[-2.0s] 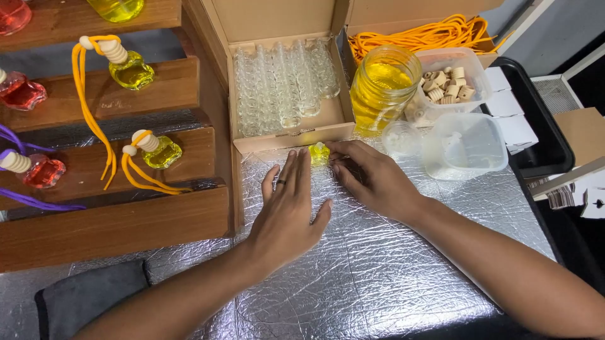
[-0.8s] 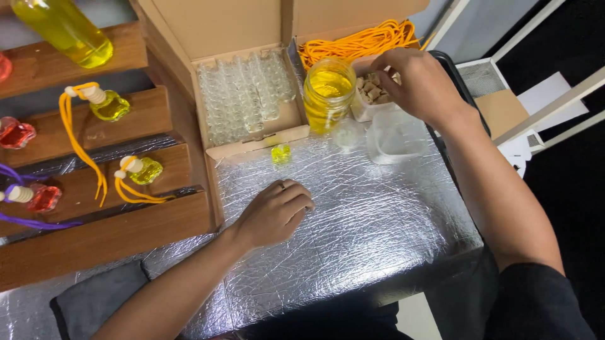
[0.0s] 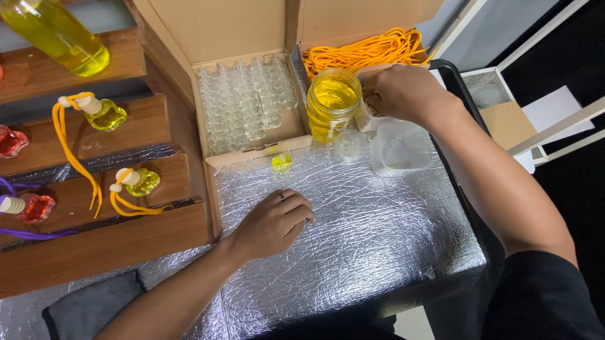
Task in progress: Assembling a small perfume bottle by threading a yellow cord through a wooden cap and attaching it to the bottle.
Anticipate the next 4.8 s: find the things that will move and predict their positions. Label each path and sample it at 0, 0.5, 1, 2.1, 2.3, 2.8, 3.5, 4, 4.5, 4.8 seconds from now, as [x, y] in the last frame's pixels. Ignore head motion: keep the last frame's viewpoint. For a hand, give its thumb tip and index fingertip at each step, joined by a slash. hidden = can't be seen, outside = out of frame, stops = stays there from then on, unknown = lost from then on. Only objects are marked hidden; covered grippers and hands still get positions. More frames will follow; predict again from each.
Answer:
wooden bottle cap: hidden hidden [302, 184] [298, 195] [297, 193] [298, 194] [299, 193] [291, 192] [294, 194] [296, 195]
left hand: [306, 219]/[313, 221] [302, 217]/[310, 222] [284, 198]/[291, 189] [292, 199]/[292, 189] [292, 199]/[291, 187] [291, 197]/[293, 190] [292, 198]/[294, 184] [292, 199]/[296, 188] [301, 208]/[305, 197] [299, 208]/[304, 197]
right hand: [373, 94]/[367, 92] [384, 95]/[370, 75] [304, 195]/[295, 174] [302, 199]/[290, 187] [303, 197]/[291, 182] [304, 197]/[293, 188] [303, 198]/[298, 184] [313, 194]/[307, 188] [365, 28]/[360, 30] [330, 65]/[329, 67]

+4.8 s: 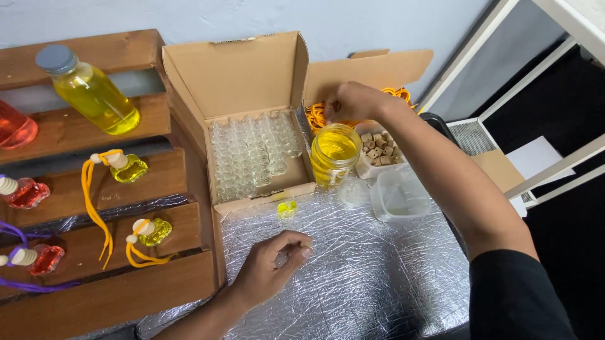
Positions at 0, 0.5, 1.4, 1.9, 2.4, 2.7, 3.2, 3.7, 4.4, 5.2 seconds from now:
wooden bottle cap: [303, 242] [306, 244] [303, 244] [299, 242] [297, 239] [293, 238] [287, 230] [279, 226] [286, 229] [293, 233]
yellow-orange cord: hidden hidden [385, 86] [316, 304] [309, 306] [312, 285] [301, 247] [299, 237] [297, 237] [303, 242]
left hand: [306, 256]/[311, 244] [307, 254]/[311, 245] [304, 254]/[308, 245] [300, 247]/[301, 238] [298, 244]/[298, 236] [295, 243]/[296, 235] [280, 234]/[291, 224] [267, 228]/[286, 215] [277, 230]/[292, 222] [292, 240]/[296, 225]
right hand: [331, 120]/[329, 121] [335, 115]/[334, 116] [404, 83]/[408, 70] [308, 294]/[302, 293] [331, 321]/[314, 320] [329, 321]/[323, 315] [309, 259]/[312, 247] [304, 243]/[307, 241] [306, 237]/[301, 237] [305, 234]/[302, 232]

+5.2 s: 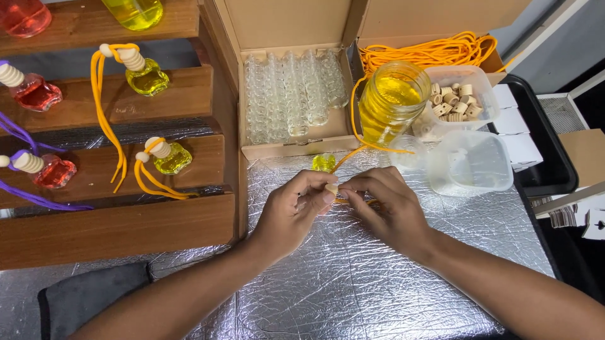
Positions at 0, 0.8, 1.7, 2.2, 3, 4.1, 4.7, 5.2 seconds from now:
wooden bottle cap: [331, 189] [338, 196] [340, 198] [340, 198] [331, 182] [332, 189] [338, 197] [340, 191]
yellow-orange cord: [342, 200] [351, 203] [363, 212] [364, 213] [349, 201] [344, 194] [354, 197] [355, 195]
left hand: [329, 196]/[336, 180] [336, 204]/[343, 188] [337, 209]/[342, 191] [337, 209]/[341, 191] [327, 194]/[324, 179] [324, 190]/[323, 189] [323, 196]/[325, 197] [327, 193]/[330, 190]
right hand: [345, 191]/[342, 188] [345, 191]/[338, 179] [344, 188]/[336, 183] [342, 189]/[336, 186] [348, 188]/[341, 181] [338, 201]/[341, 180] [336, 204]/[334, 185] [341, 200]/[339, 185]

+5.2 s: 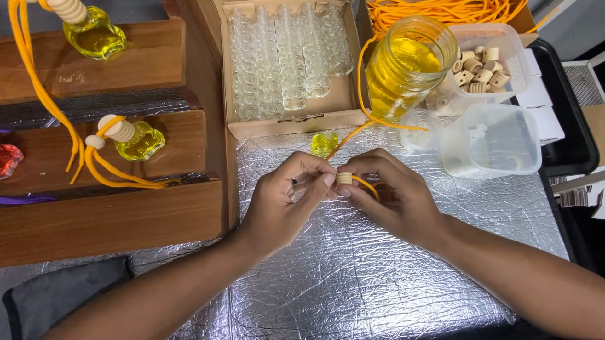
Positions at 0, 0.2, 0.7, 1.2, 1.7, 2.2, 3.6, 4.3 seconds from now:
wooden bottle cap: [344, 178] [342, 178] [347, 176] [350, 171] [355, 165] [354, 164] [357, 167] [350, 173]
yellow-orange cord: [362, 182] [362, 181] [366, 177] [367, 170] [370, 165] [371, 165] [373, 167] [368, 173]
left hand: [330, 181]/[333, 176] [327, 179]/[331, 167] [331, 179]/[339, 168] [327, 177]/[341, 163] [325, 180]/[346, 161] [327, 181]/[343, 161] [327, 190]/[345, 168] [332, 182]/[340, 167]
right hand: [345, 188]/[343, 171] [344, 190]/[342, 168] [348, 184]/[347, 162] [351, 179]/[350, 159] [354, 173]/[353, 151] [353, 172]/[354, 151] [357, 174]/[356, 154] [352, 181]/[351, 160]

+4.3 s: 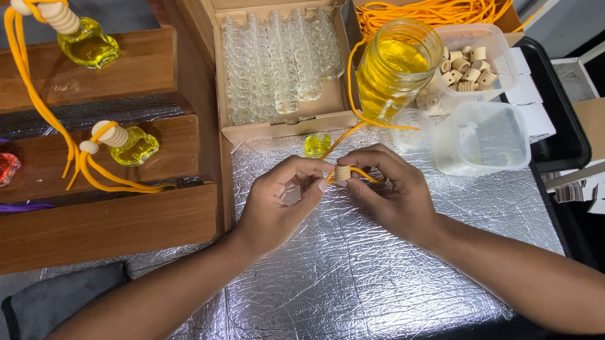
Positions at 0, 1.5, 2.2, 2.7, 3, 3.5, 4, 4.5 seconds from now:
wooden bottle cap: [342, 173] [346, 169] [352, 164] [347, 168] [347, 169] [350, 165] [354, 160] [345, 174]
yellow-orange cord: [359, 172] [361, 169] [365, 163] [361, 171] [361, 171] [364, 168] [343, 170] [358, 174]
left hand: [324, 182]/[332, 167] [327, 186]/[336, 169] [322, 194]/[339, 164] [327, 185]/[338, 166] [331, 190]/[339, 168] [326, 193]/[340, 166] [326, 197]/[345, 162] [332, 192]/[338, 173]
right hand: [345, 180]/[342, 160] [346, 177]/[343, 159] [351, 171]/[349, 151] [346, 177]/[346, 158] [347, 176]/[348, 157] [349, 174]/[350, 156] [352, 165]/[352, 148] [346, 179]/[342, 160]

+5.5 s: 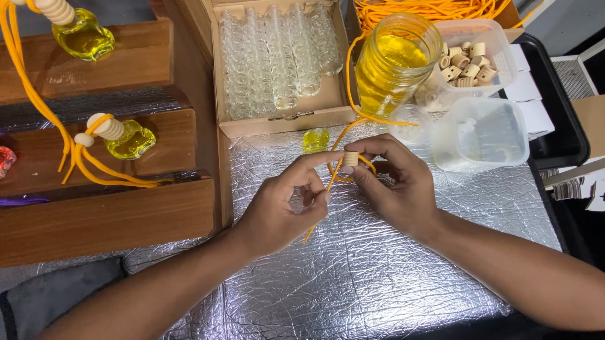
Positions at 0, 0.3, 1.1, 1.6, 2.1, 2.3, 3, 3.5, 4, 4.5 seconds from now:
wooden bottle cap: [351, 159] [349, 162] [356, 155] [350, 162] [354, 158] [355, 157] [353, 158] [353, 159] [354, 152] [340, 167]
yellow-orange cord: [338, 168] [337, 169] [343, 167] [338, 170] [341, 167] [343, 166] [341, 165] [340, 162] [369, 162] [360, 172]
left hand: [326, 199]/[339, 159] [325, 183]/[340, 156] [330, 201]/[343, 156] [331, 194]/[340, 163] [324, 194]/[340, 163] [324, 194]/[339, 159] [327, 201]/[336, 215] [343, 218]/[341, 209] [333, 233]/[327, 237] [323, 180]/[329, 165]

